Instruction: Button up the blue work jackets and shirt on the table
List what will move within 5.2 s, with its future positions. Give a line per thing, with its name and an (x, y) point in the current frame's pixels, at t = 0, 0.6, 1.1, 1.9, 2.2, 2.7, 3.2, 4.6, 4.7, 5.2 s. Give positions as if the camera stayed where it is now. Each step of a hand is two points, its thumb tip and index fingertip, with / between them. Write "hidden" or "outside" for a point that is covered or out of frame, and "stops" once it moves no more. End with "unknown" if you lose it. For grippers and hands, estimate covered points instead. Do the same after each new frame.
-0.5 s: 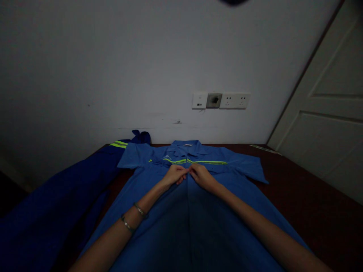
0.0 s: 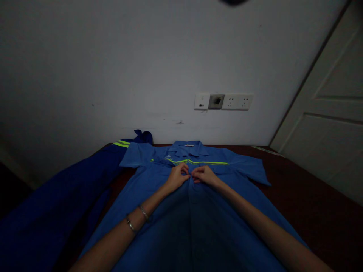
light blue short-sleeved work shirt: (190, 194) (190, 194) (191, 194) (190, 194) (190, 195) (191, 194) (191, 202) (190, 207) (191, 209) (191, 215)
left hand: (189, 176)/(190, 170) (189, 174)/(190, 171) (189, 177)/(191, 176) (190, 176)/(192, 176) (189, 176)/(192, 177) (187, 175)/(189, 174) (191, 190)/(192, 190) (178, 177)/(181, 184) (186, 185)/(185, 192) (195, 216)/(188, 218)

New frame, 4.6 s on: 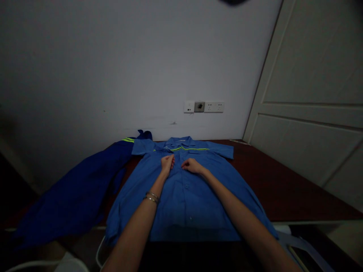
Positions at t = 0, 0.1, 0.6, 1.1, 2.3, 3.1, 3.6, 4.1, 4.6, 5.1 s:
left hand: (174, 155)/(176, 160) (179, 160)/(178, 164) (184, 173)/(180, 176) (183, 171)/(179, 172) (181, 168)/(182, 171) (183, 170)/(183, 170) (183, 171)/(184, 171) (181, 172)/(179, 165) (180, 168)/(178, 161) (178, 168)/(178, 164)
right hand: (184, 168)/(182, 168) (185, 169)/(182, 169) (187, 169)/(185, 170) (186, 168)/(184, 169) (183, 171)/(184, 172) (187, 170)/(186, 169) (188, 169)/(189, 170) (185, 172)/(185, 167) unknown

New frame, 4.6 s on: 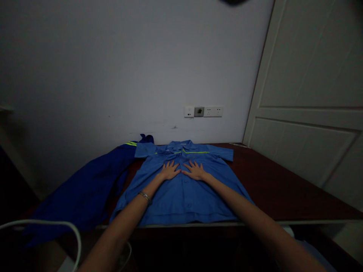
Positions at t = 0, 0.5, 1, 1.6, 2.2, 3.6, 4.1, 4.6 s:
left hand: (181, 170)/(179, 164) (179, 170)/(179, 166) (177, 163)/(181, 165) (186, 173)/(182, 177) (183, 178)/(181, 181) (182, 177)/(184, 177) stops

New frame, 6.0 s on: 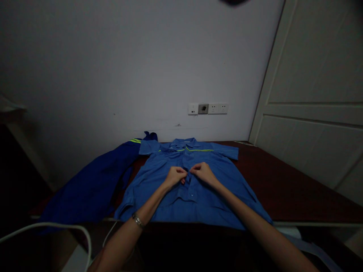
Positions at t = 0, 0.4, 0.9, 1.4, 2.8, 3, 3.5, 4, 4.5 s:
left hand: (186, 175)/(187, 175) (182, 172)/(183, 173) (192, 189)/(189, 190) (188, 176)/(187, 177) (189, 178)/(187, 181) (193, 180)/(188, 182) (192, 183)/(188, 186) (188, 182)/(186, 184) (187, 176)/(188, 177)
right hand: (192, 171)/(189, 173) (195, 166)/(194, 168) (193, 163)/(192, 165) (191, 175)/(190, 175) (191, 179)/(192, 179) (192, 179)/(191, 178) (191, 180)/(191, 180) (192, 181)/(188, 181) (194, 180)/(189, 177)

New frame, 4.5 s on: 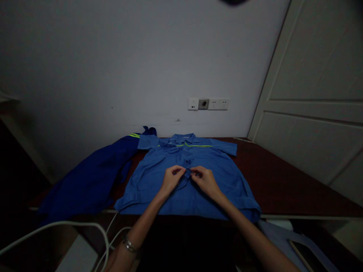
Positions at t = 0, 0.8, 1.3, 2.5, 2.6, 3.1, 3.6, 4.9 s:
light blue short-sleeved work shirt: (187, 164) (187, 165) (188, 164) (180, 165) (181, 164) (186, 156) (184, 127) (175, 132)
left hand: (186, 170)/(186, 172) (186, 173)/(185, 174) (161, 138)/(159, 135) unknown
right hand: (192, 175)/(188, 171) (198, 167)/(194, 166) (206, 143)/(205, 147) (198, 139)/(197, 139) (199, 137)/(198, 137) (215, 100)/(214, 101) (185, 44)/(182, 43) (164, 53)/(165, 58)

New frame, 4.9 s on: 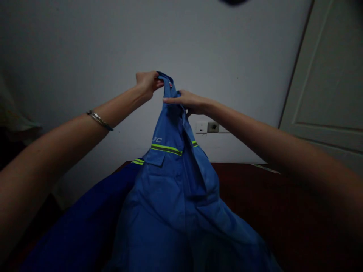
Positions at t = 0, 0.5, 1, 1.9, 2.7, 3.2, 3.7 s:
light blue short-sleeved work shirt: (180, 189) (128, 139) (117, 184) (120, 205) stops
right hand: (166, 96)/(168, 97) (142, 150)/(139, 134) (145, 178)/(145, 167) (206, 179)/(204, 174) (208, 186)/(210, 181) (208, 187)/(210, 182) unknown

